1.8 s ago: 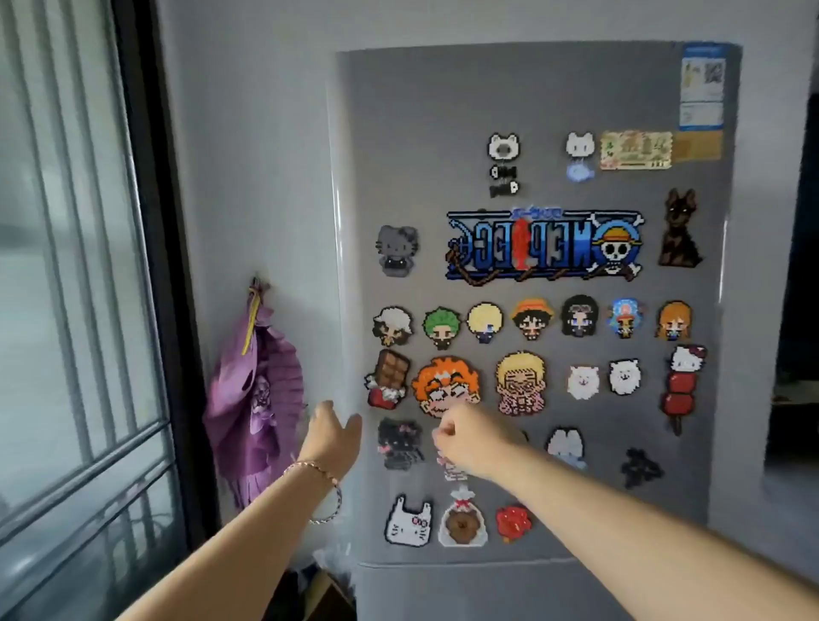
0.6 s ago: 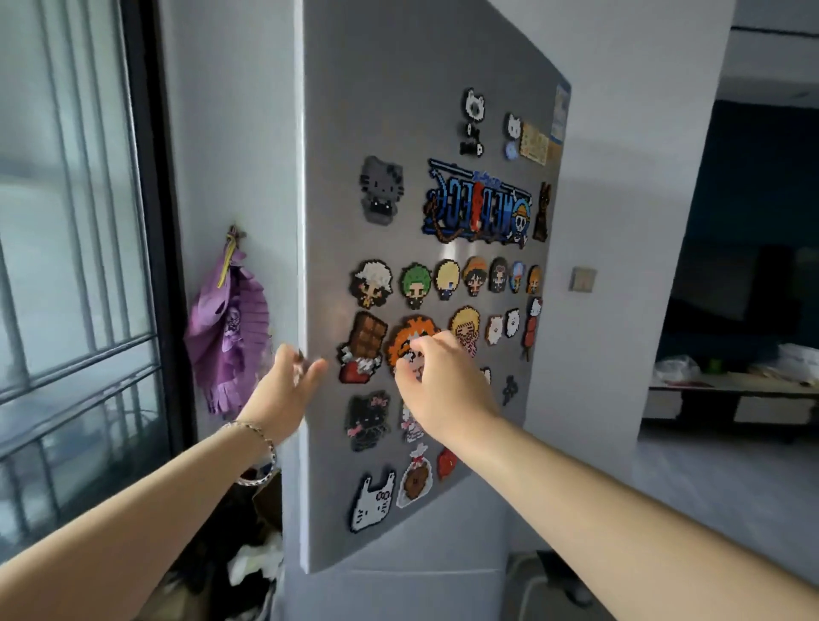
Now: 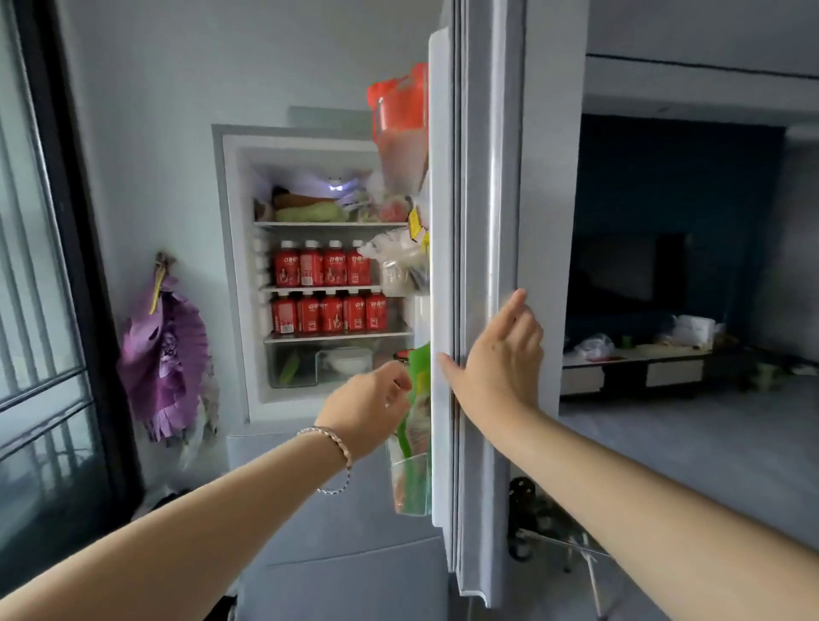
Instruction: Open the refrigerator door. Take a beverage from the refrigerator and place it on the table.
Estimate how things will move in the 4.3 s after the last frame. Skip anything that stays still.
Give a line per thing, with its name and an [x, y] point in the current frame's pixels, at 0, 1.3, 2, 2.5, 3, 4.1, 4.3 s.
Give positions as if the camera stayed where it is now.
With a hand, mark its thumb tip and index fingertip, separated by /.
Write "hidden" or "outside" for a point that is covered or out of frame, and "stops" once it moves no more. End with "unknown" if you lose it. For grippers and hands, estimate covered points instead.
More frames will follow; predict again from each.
gray refrigerator door with magnets: [461, 294] [491, 252] hidden hidden hidden hidden hidden
red juice bottle: [311, 265] [311, 265] [313, 259] [321, 260] [323, 257] [325, 249] [326, 247]
left hand: [404, 385]/[409, 385] [324, 300]/[326, 299] [349, 257]/[330, 249] [351, 259]/[342, 260] [347, 266]/[339, 253] [343, 268]/[341, 253] [342, 256]/[341, 249]
right hand: [437, 343]/[526, 283] [367, 298]/[367, 306] [345, 261]/[347, 249] [350, 266]/[349, 250] [345, 257]/[343, 249] [342, 256]/[345, 249] [339, 259]/[342, 249]

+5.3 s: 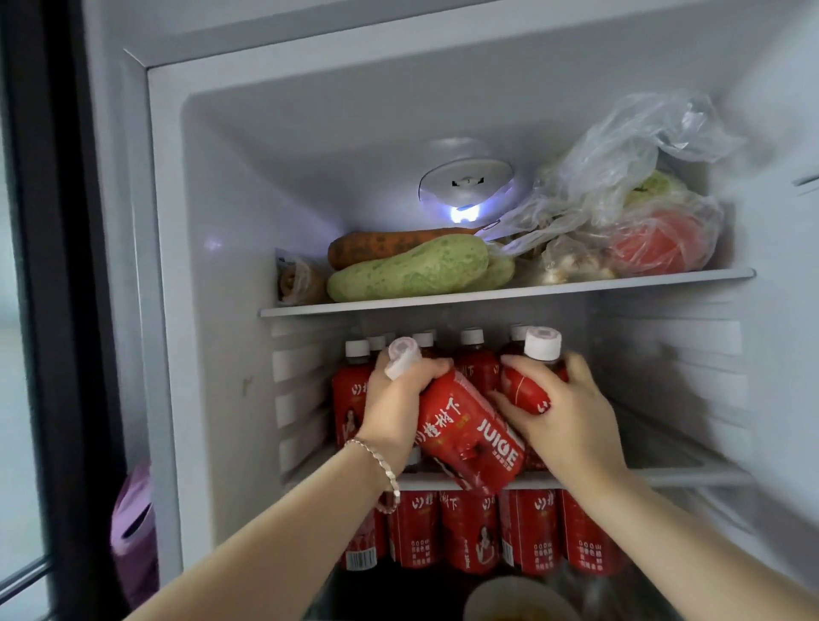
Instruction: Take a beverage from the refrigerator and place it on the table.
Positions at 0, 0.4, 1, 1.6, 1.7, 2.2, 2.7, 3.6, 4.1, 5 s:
red juice bottle: [461, 426] outside hidden hidden hidden hidden hidden hidden hidden hidden
red juice bottle: [416, 391] [309, 575] hidden hidden hidden hidden hidden hidden hidden hidden
red juice bottle: [535, 399] [483, 516] hidden hidden hidden hidden hidden hidden hidden hidden
left hand: [450, 367]/[441, 354] [409, 567]/[391, 471] unknown
right hand: [492, 401]/[498, 361] [433, 508]/[433, 441] unknown

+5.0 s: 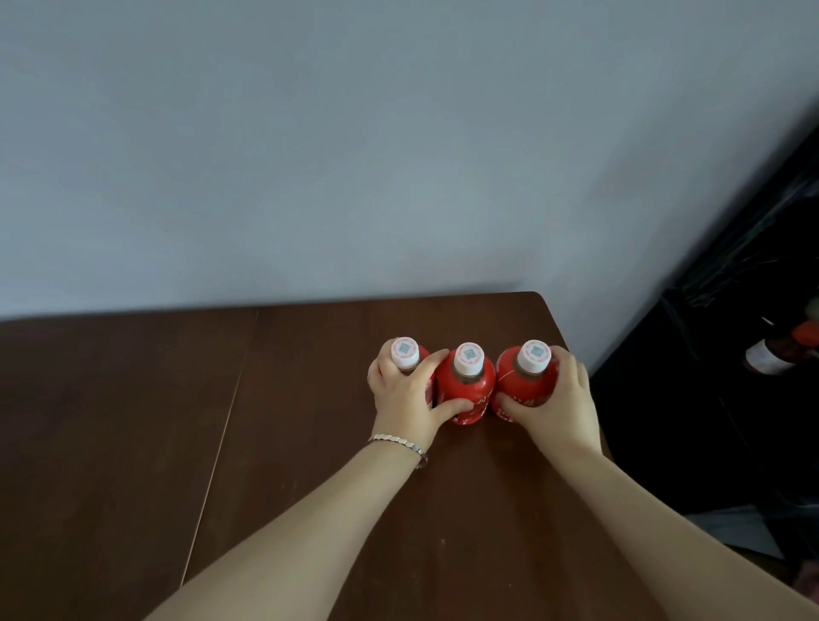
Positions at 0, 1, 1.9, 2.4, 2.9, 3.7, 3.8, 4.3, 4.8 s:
left hand: [471, 400]/[446, 351] outside unknown
right hand: [495, 398]/[537, 347] outside unknown

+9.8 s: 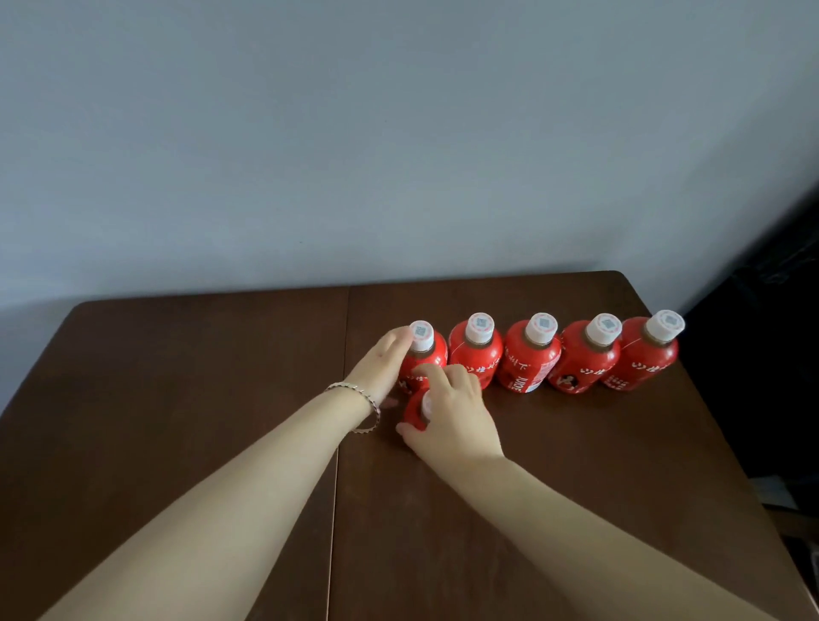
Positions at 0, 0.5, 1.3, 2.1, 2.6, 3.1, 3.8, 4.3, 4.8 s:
red juice bottle: [475, 351] [475, 351] [474, 365] stops
left hand: [416, 323]/[426, 330] [431, 326]/[422, 325] [427, 335]/[399, 329] [461, 456]/[439, 454] unknown
right hand: [402, 417]/[415, 361] [465, 428]/[472, 375] [475, 379]/[468, 299] [594, 551]/[572, 525] unknown

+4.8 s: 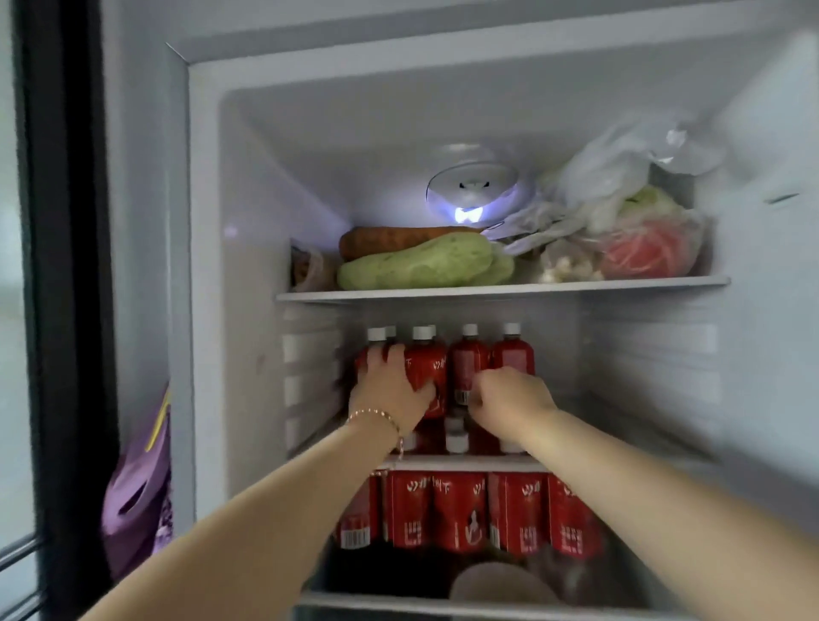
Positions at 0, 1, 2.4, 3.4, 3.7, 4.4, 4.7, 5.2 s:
red juice bottle: [376, 365] [381, 392] outside hidden hidden hidden hidden hidden
red juice bottle: [426, 374] [440, 384] outside hidden hidden hidden hidden hidden
red juice bottle: [513, 359] [515, 371] outside hidden hidden hidden hidden hidden
left hand: [430, 377]/[399, 341] [455, 336]/[443, 319] [316, 511]/[210, 570] unknown
right hand: [471, 395]/[475, 397] [494, 340]/[501, 316] [340, 510]/[391, 537] unknown

